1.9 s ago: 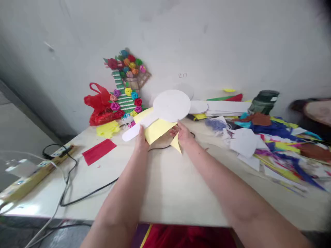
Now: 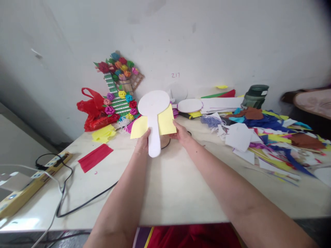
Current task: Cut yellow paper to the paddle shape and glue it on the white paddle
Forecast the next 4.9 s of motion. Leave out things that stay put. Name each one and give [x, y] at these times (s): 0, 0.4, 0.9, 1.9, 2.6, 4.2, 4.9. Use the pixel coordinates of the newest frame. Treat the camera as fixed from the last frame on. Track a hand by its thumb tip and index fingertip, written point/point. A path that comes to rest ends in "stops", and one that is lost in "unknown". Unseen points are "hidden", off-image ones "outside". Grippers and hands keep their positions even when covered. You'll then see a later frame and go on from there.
white paddle with yellow paper: [154, 118] [152, 117] [153, 114] [143, 117] [144, 117] hidden [140, 117]
black-handled scissors: [188, 133] [188, 133] [188, 133] [181, 128] [183, 127] [165, 133] [159, 139]
left hand: [150, 129]/[151, 127] [151, 128]/[151, 126] [155, 130]/[152, 126] [148, 131]/[142, 127] [148, 130]/[145, 127] unknown
right hand: [173, 121]/[170, 125] [157, 134]/[160, 136] [159, 133]/[161, 135] [186, 134]/[186, 130] [183, 129]/[187, 129] [171, 134]/[170, 136] [158, 139]/[163, 140]

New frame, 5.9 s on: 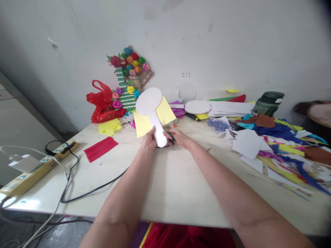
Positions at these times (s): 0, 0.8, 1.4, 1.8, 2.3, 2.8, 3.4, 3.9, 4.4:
left hand: [155, 127]/[156, 126] [153, 126]/[154, 124] [152, 125]/[153, 123] [152, 125]/[152, 123] [152, 125]/[151, 123] [152, 125]/[151, 122] [155, 126]/[152, 122] stops
right hand: [163, 133]/[167, 137] [169, 141]/[165, 137] [166, 140]/[164, 136] [165, 141]/[163, 138] [164, 141]/[164, 139] [166, 139]/[165, 140] [164, 135]/[165, 138] stops

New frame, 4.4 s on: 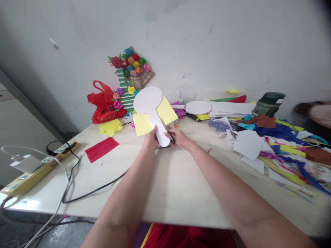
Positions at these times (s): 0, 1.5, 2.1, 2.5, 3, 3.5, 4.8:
white paddle with yellow paper: [153, 114] [156, 115] [158, 115] [158, 115] [157, 115] [157, 115] [161, 115]
right hand: [163, 135]/[167, 138] [163, 133]/[167, 137] [166, 132]/[168, 135] [166, 132]/[166, 134] [164, 132]/[171, 130] [165, 133]/[168, 128] [167, 130]/[169, 133]

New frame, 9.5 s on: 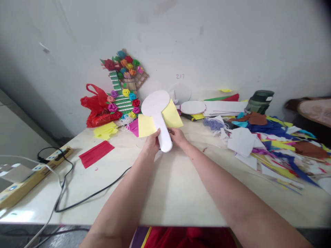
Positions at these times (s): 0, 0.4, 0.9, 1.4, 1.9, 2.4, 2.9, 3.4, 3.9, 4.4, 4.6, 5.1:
black-handled scissors: [170, 132] [170, 132] [170, 132] [171, 132] [171, 132] [170, 132] [170, 128] [177, 124] [175, 122] [170, 123] stops
right hand: [167, 133]/[164, 130] [168, 132]/[164, 129] [168, 132]/[164, 130] [169, 132]/[165, 129] [168, 132]/[165, 129] [167, 131]/[165, 131] [169, 129]/[169, 133] [171, 125]/[174, 124] [169, 126]/[173, 124] unknown

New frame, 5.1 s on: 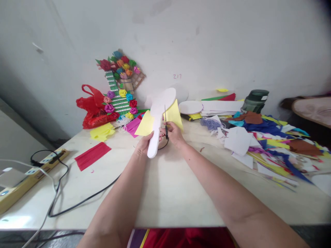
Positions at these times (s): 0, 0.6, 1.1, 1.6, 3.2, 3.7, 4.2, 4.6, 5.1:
white paddle with yellow paper: [159, 116] [161, 118] [160, 118] [149, 116] [146, 116] [151, 115] [160, 115] [165, 117] [165, 115]
black-handled scissors: [166, 124] [168, 122] [167, 122] [163, 126] [185, 121] [171, 124] [170, 122] [172, 122] [173, 121]
left hand: [153, 133]/[159, 130] [154, 132]/[162, 131] [153, 133]/[160, 132] [145, 129]/[147, 130] [152, 130]/[149, 127] [155, 132]/[151, 126] [159, 134]/[159, 129] [162, 135]/[164, 133] [162, 135]/[165, 137]
right hand: [160, 128]/[164, 125] [161, 128]/[165, 124] [160, 127]/[165, 124] [161, 132]/[162, 128] [179, 120]/[183, 119] [166, 128]/[169, 124] [164, 128]/[168, 124] [165, 127]/[170, 123] [168, 125]/[171, 123]

